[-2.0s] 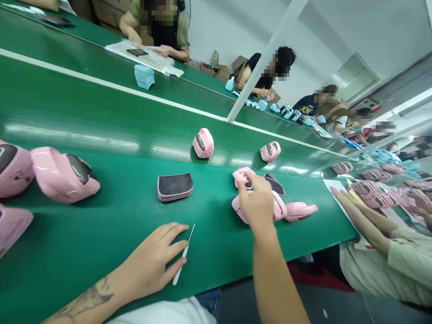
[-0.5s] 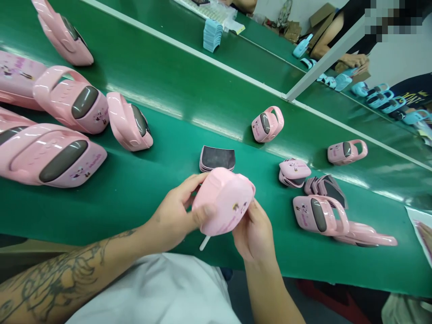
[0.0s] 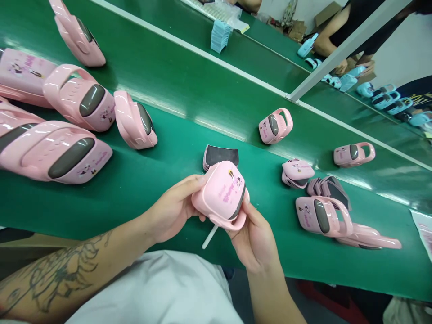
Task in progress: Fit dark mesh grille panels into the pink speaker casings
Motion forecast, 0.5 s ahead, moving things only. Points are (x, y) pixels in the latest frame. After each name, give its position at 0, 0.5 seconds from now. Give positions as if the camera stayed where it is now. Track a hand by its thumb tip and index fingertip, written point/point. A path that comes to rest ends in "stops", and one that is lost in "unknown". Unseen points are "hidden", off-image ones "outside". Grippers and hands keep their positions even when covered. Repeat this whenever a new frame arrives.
pink speaker casing with handle: (221, 194) (207, 207)
left hand: (208, 176)/(216, 188) (198, 205)/(209, 178)
right hand: (243, 194)/(234, 190) (224, 216)/(227, 202)

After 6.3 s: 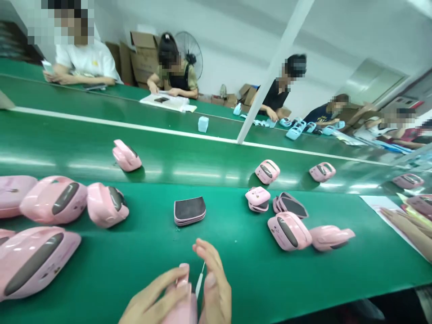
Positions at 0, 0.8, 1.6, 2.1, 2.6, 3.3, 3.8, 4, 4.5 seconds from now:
pink speaker casing with handle: (181, 304) (240, 210) (247, 208) stops
pink speaker casing with handle: (127, 157) (127, 157) (144, 156) (153, 167) (161, 174) (143, 207) stops
pink-edged dark grille panel: (190, 208) (190, 208) (190, 208) (190, 208) (190, 208) (190, 208) (183, 206) (185, 205) (195, 199)
left hand: (177, 314)/(187, 278) (115, 209)/(120, 191) (152, 162)/(137, 144) (156, 167)/(153, 161) (171, 184)/(156, 168) (157, 231)/(155, 219) (174, 241)/(173, 216) (174, 240)/(173, 216) (178, 237)/(178, 213)
right hand: (210, 258)/(200, 242) (234, 195)/(230, 191) (206, 198)/(207, 196) (195, 199)/(199, 200) (198, 197)/(197, 193) (177, 216)/(175, 223) (177, 215)/(175, 223) (180, 215)/(177, 222) (184, 207)/(183, 213)

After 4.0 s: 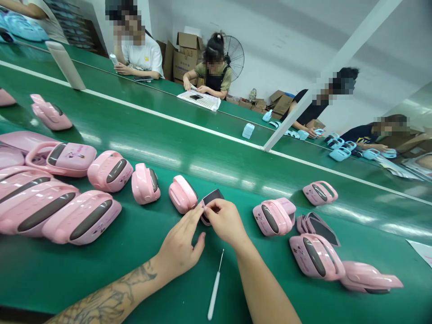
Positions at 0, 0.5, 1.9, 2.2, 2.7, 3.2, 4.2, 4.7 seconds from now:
pink speaker casing with handle: (183, 194) (183, 194) (183, 194) (183, 194) (183, 194) (186, 191) (212, 189) (203, 193)
pink-edged dark grille panel: (213, 199) (226, 195) (215, 200) (212, 201) (229, 202) (239, 190) (223, 194) (214, 196)
left hand: (200, 229)/(206, 206) (204, 227)/(211, 204) (210, 191)/(208, 187) (206, 189)/(204, 183) (198, 204)/(190, 170) (192, 201)/(178, 171) (219, 202)/(206, 172) (211, 196)/(203, 170)
right hand: (207, 207)/(203, 213) (217, 201)/(214, 206) (222, 207)/(218, 193) (223, 204)/(215, 193) (254, 198)/(214, 187) (251, 190)/(236, 173) (222, 190)/(216, 180) (211, 215)/(224, 176)

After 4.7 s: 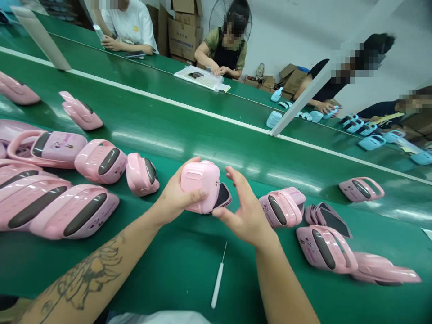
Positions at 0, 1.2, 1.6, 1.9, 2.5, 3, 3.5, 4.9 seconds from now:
pink speaker casing with handle: (200, 186) (202, 197) (202, 198) (202, 198) (201, 198) (195, 196) (194, 199) (208, 208)
pink-edged dark grille panel: (214, 189) (213, 204) (213, 205) (212, 205) (211, 205) (206, 205) (203, 213) (206, 229)
left hand: (210, 192)/(201, 160) (215, 203)/(213, 179) (214, 204)/(211, 178) (215, 203)/(212, 179) (216, 201)/(211, 178) (212, 202)/(205, 171) (212, 209)/(205, 174) (201, 229)/(207, 189)
right hand: (210, 212)/(225, 167) (203, 227)/(215, 173) (203, 228)/(216, 173) (200, 229)/(216, 173) (195, 232)/(213, 174) (190, 233)/(213, 177) (193, 229)/(206, 184) (227, 220)/(218, 194)

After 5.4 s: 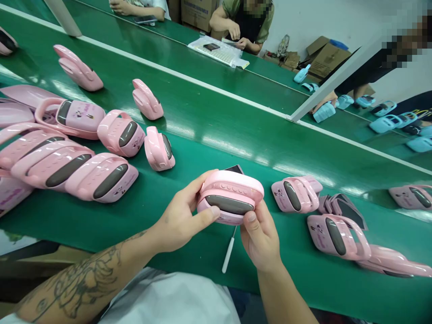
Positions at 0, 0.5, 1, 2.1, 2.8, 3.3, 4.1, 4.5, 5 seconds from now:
pink speaker casing with handle: (229, 196) (234, 205) (236, 211) (240, 222) (215, 237) (216, 238) (216, 234) (223, 233) (228, 238)
pink-edged dark grille panel: (225, 217) (231, 225) (232, 231) (230, 241) (202, 247) (203, 247) (204, 243) (214, 246) (221, 252)
left hand: (221, 210)/(219, 171) (226, 220)/(227, 178) (224, 219)/(222, 177) (226, 236)/(227, 189) (207, 252)/(214, 211) (206, 255)/(219, 217) (213, 252)/(218, 214) (213, 254)/(226, 210) (226, 260)/(228, 217)
right hand: (246, 212)/(238, 185) (254, 217)/(246, 186) (253, 228)/(254, 197) (232, 255)/(255, 208) (214, 260)/(226, 231) (209, 256)/(227, 238) (212, 250)/(231, 248) (221, 255)/(242, 247) (226, 255)/(245, 247)

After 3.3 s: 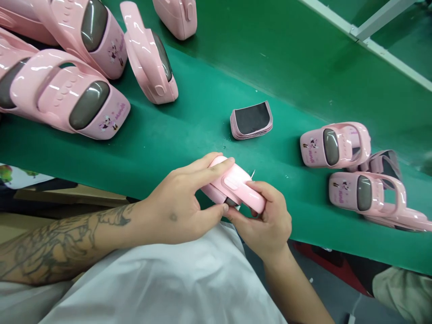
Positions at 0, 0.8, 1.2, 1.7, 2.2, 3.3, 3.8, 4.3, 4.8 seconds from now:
pink speaker casing with handle: (231, 185) (231, 182) (239, 181) (244, 187) (247, 189) (234, 186) (215, 171) (213, 175) (214, 177)
pink-edged dark grille panel: (215, 193) (216, 190) (227, 193) (235, 199) (236, 203) (228, 200) (209, 186) (207, 191) (202, 191)
white-handled pick tool: (253, 175) (253, 175) (253, 175) (253, 175) (253, 175) hidden (293, 138) (271, 144) (271, 144)
left hand: (219, 201)/(237, 163) (227, 199)/(233, 160) (228, 201)/(244, 156) (242, 207)/(246, 164) (250, 212)/(249, 170) (236, 202)/(239, 163) (212, 192)/(210, 149) (208, 198)/(211, 147) (212, 197)/(211, 148)
right hand: (222, 202)/(245, 186) (224, 197)/(247, 196) (234, 201)/(258, 195) (240, 202)/(263, 196) (243, 202)/(265, 196) (262, 216)/(269, 194) (267, 153)/(264, 144) (215, 197)/(220, 154) (213, 197)/(222, 160)

